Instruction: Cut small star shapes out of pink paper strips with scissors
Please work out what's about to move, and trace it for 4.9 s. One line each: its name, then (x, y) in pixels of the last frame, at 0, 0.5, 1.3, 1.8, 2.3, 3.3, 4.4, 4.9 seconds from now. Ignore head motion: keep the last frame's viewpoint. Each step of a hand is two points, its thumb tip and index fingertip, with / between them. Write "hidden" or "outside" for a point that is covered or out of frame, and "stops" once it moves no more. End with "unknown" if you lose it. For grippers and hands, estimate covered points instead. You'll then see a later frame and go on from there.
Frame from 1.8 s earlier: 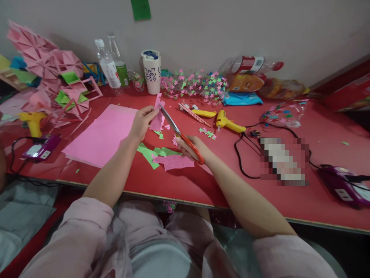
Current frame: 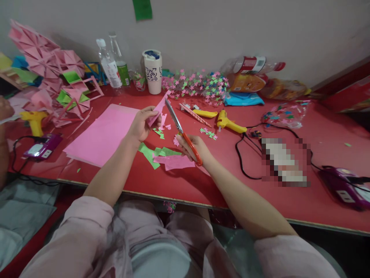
pink paper strip: (159, 109) (155, 101) (148, 101) (148, 101) (148, 102) (148, 102) (148, 103) (152, 107)
left hand: (159, 112)/(157, 114) (151, 104)/(152, 108) (156, 106)/(154, 110) (157, 106)/(155, 110) (157, 109)/(156, 112) (154, 110)/(154, 113) (153, 106)/(154, 116) (156, 107)/(158, 119)
right hand: (173, 135)/(182, 145) (170, 139)/(182, 148) (168, 141)/(180, 150) (169, 142)/(179, 150) (169, 141)/(179, 150) (170, 140)/(178, 149) stops

